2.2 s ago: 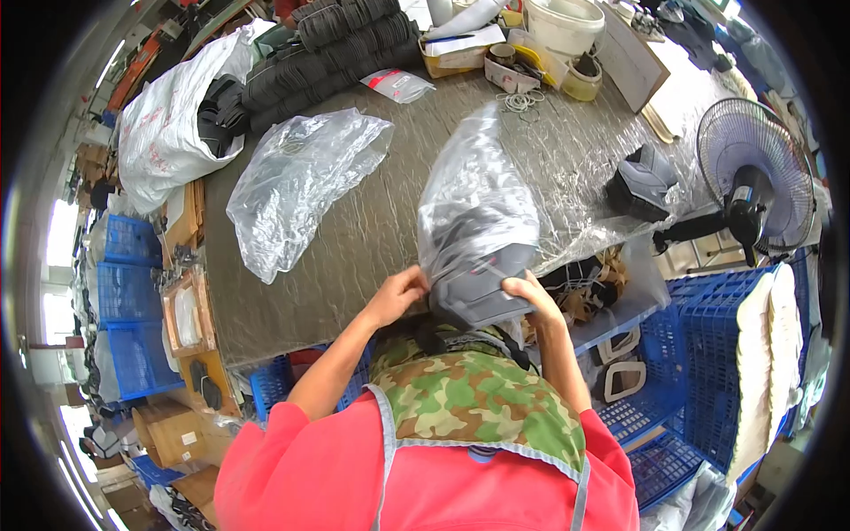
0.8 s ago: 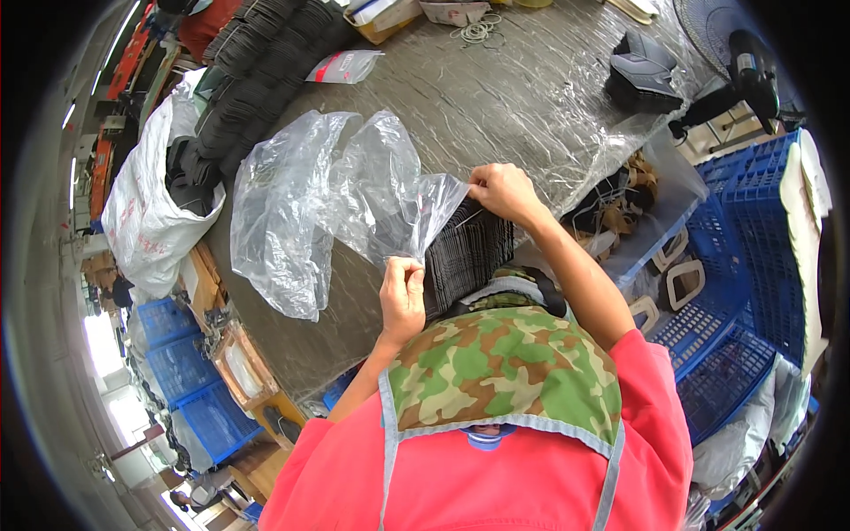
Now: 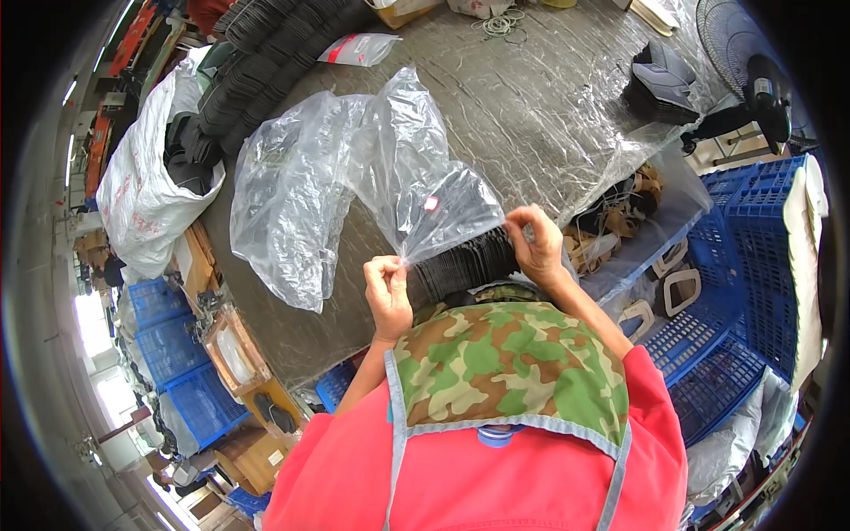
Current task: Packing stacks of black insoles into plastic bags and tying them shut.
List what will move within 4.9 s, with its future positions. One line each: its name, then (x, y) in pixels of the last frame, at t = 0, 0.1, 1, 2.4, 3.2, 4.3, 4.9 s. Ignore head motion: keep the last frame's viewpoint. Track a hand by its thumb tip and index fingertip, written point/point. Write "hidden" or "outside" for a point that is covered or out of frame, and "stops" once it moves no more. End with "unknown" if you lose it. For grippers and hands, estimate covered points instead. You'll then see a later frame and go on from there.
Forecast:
small clear plastic bag: (414, 166) (416, 167) (425, 185) (422, 129) (402, 132) (388, 218) (368, 130)
stack of black insoles: (462, 239) (462, 239) (462, 239) (462, 239) (396, 140) (382, 230) (341, 164)
left hand: (402, 268)/(396, 266) (407, 273)/(398, 262) (423, 295)/(422, 296) (391, 181)/(382, 176) (335, 159)/(343, 150) (331, 209)/(333, 207) (292, 129)/(298, 128)
right hand: (505, 223)/(511, 217) (508, 227)/(515, 223) (528, 271)/(532, 266) (513, 131)/(514, 130) (489, 87)/(474, 78) (450, 132)/(453, 131) (374, 62)/(364, 63)

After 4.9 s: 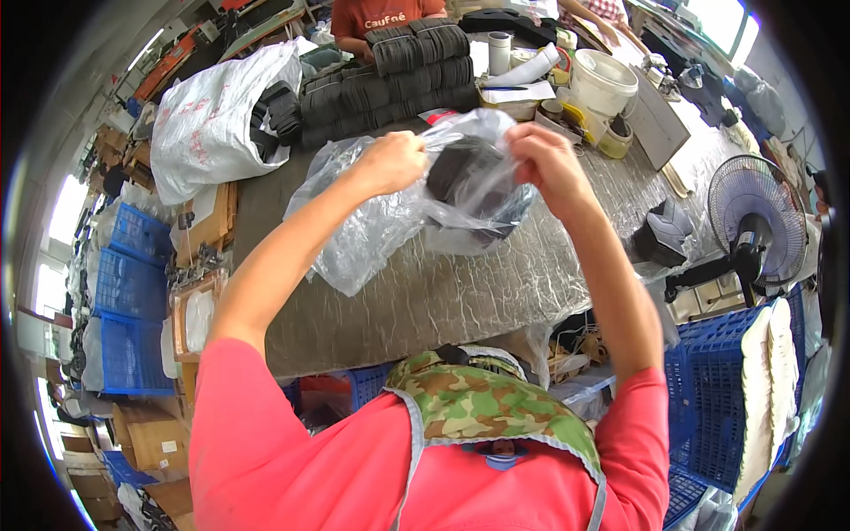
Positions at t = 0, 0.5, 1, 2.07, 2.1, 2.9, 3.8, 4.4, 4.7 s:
small clear plastic bag: (475, 186) (499, 210) (552, 240) (559, 215) (558, 214) (494, 221) (463, 264) (512, 225) (491, 229)
stack of black insoles: (474, 192) (485, 226) (534, 252) (493, 263) stops
banded stack of black and grey insoles: (661, 232) (661, 232) (661, 232) (661, 231) (660, 229) (562, 248) (521, 262) (539, 294) (551, 303)
left hand: (415, 156)/(416, 158) (437, 178)/(455, 175) (486, 204)/(518, 178) (500, 197)/(504, 149) (501, 197)/(502, 149) (481, 202)/(505, 160) (472, 245)/(505, 205) (468, 242)/(503, 232) (483, 280)/(526, 252)
right hand: (514, 145)/(505, 142) (586, 217)/(578, 213) (483, 264)/(483, 239) (664, 226)/(657, 233) (663, 225)/(656, 231) (602, 227)/(560, 225) (500, 233)/(501, 244) (559, 240)/(535, 265) (597, 289)/(572, 289)

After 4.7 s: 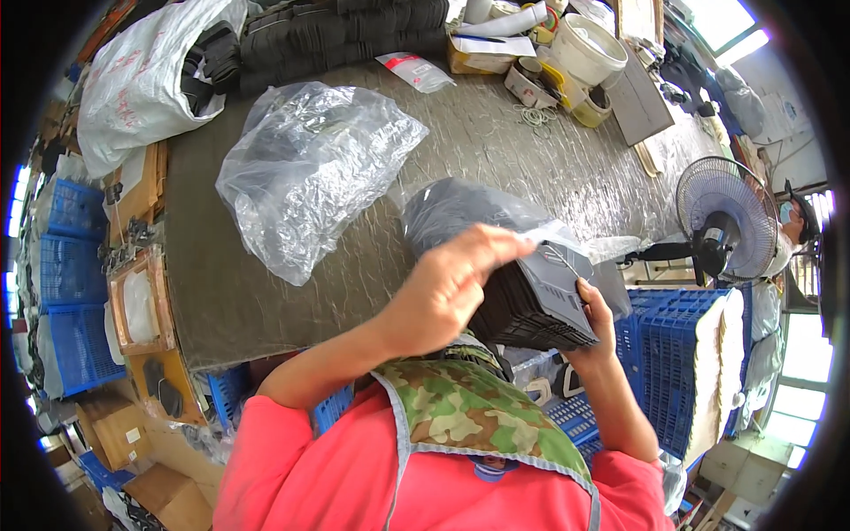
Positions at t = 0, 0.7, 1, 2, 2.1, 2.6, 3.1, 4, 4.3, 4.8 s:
small clear plastic bag: (485, 219) (499, 241) (495, 242) (482, 249) (482, 253) (479, 247) (489, 227) (389, 249) (365, 244) (416, 294)
stack of black insoles: (458, 219) (458, 219) (458, 219) (458, 219) (458, 219) (458, 219) (442, 235) (375, 302) (347, 298) (393, 266)
banded stack of black and grey insoles: (538, 299) (542, 317) (530, 309) (550, 294) (552, 290) (519, 263) (494, 246) (351, 261) (334, 238) (384, 294)
left hand: (471, 279)/(526, 252) (464, 296)/(493, 266) (460, 279)/(451, 276) (470, 315)/(467, 296) (483, 333)/(483, 310) (494, 329)/(480, 294) (417, 243)/(440, 224) (253, 293)/(254, 309) (272, 304)/(275, 323) (337, 354)/(351, 363)
right hand: (582, 282)/(553, 277) (600, 307)/(576, 293) (588, 309)/(573, 292) (610, 289)/(587, 275) (590, 295)/(577, 283) (531, 277)/(520, 264) (529, 290)/(525, 282) (476, 310)/(481, 287) (460, 296)/(457, 140) (413, 331)/(358, 268)

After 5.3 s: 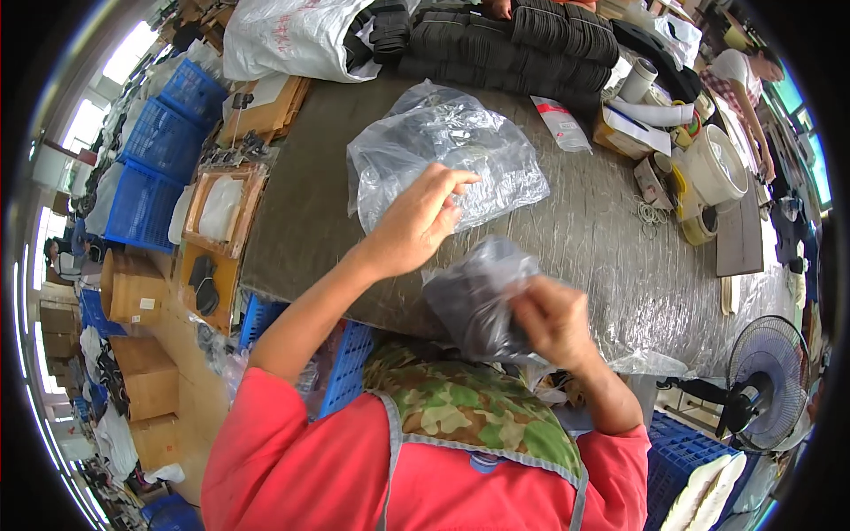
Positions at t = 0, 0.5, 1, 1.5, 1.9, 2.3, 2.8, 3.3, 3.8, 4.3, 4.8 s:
small clear plastic bag: (489, 300) (559, 287) (531, 285) (633, 248) (559, 149) (546, 89) (491, 154) (456, 206) stops
large clear plastic bag: (445, 153) (445, 153) (453, 154) (399, 167) (359, 174) (387, 176) (355, 149) (433, 169) (458, 171) (450, 178) (459, 186)
stack of black insoles: (505, 288) (522, 284) (494, 286) (542, 268) (470, 237) (495, 137) hidden hidden hidden hidden hidden
banded stack of black and grey insoles: (491, 305) (595, 276) (550, 279) (649, 255) (582, 144) (539, 69) (485, 151) (456, 209) stops
left hand: (457, 210)/(472, 183) (428, 230)/(442, 209) (386, 168)/(424, 141) (375, 194)/(371, 127) (356, 206)/(354, 127) (408, 252)/(419, 202) (373, 220)/(369, 136) (365, 250)/(366, 187) (389, 202)/(383, 190) (385, 169)/(382, 165) (388, 163)/(386, 158)
right hand: (517, 302)/(523, 298) (639, 255)/(633, 248) (599, 241)/(595, 256) (759, 259)/(747, 211) (638, 72)/(605, 62) (596, 38)/(579, 33) (529, 126)/(520, 133) (355, 231)/(362, 230) (368, 207)/(373, 194) (541, 154)/(545, 146) (545, 220)/(546, 224)

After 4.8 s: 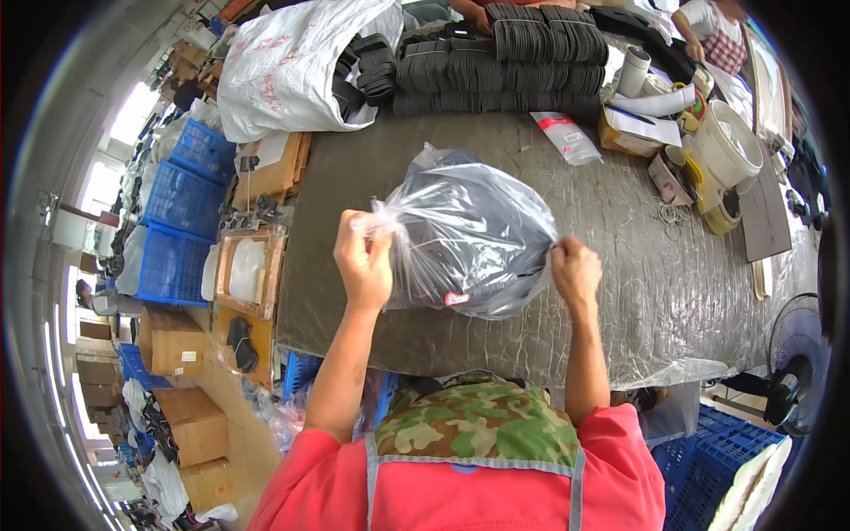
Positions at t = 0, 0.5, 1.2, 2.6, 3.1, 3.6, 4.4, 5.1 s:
small clear plastic bag: (481, 246) (481, 246) (481, 246) (412, 279) (406, 341) (444, 373) (606, 266) (451, 321)
large clear plastic bag: (465, 235) (414, 258) (415, 278) (381, 296) (334, 363) (332, 380) (312, 395) (375, 330)
banded stack of black and grey insoles: (478, 250) (478, 250) (478, 250) (399, 279) (399, 345) (434, 378) (582, 282) (457, 317)
left hand: (387, 229)/(384, 226) (342, 301)/(335, 297) (367, 312)/(365, 304) (236, 226)/(233, 234) (241, 355)/(237, 325) (287, 379)/(265, 336) (281, 371)/(266, 320) (279, 338)/(270, 327)
right hand: (560, 248)/(561, 252) (495, 204)/(492, 191) (491, 241)/(476, 221) (622, 296)/(597, 308) (576, 340)/(578, 339) (394, 458)/(297, 364) (446, 281)/(410, 265) (362, 325)/(354, 326)

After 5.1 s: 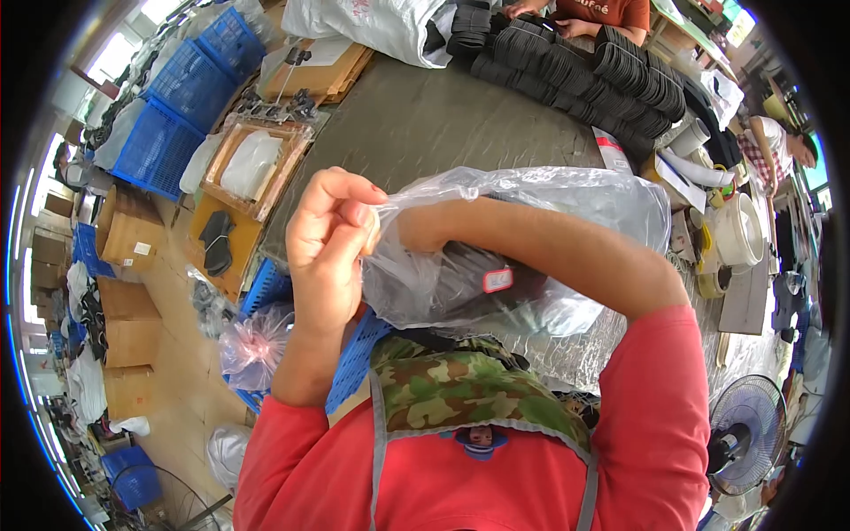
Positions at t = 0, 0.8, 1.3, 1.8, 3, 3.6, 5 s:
small clear plastic bag: (458, 281) (484, 294) (523, 313) (567, 293) (542, 296) (590, 295) (566, 286)
large clear plastic bag: (518, 252) (539, 247) (589, 246) (600, 240) (536, 266) (597, 277) (581, 257)
banded stack of black and grey insoles: (471, 279) hidden hidden (542, 289) (530, 290) (553, 286) (538, 295)
left hand: (364, 224)/(373, 204) (476, 357)/(498, 347) (447, 341)/(446, 330) (427, 203)/(428, 201) (466, 197)/(478, 188) (469, 127)/(450, 142) (546, 230)/(541, 251)
right hand: (400, 251)/(387, 250) (398, 293)/(400, 287) (505, 329)/(477, 257) (629, 261)/(612, 214) (657, 234)/(643, 227) (705, 189)/(675, 160) (548, 242)/(561, 212)

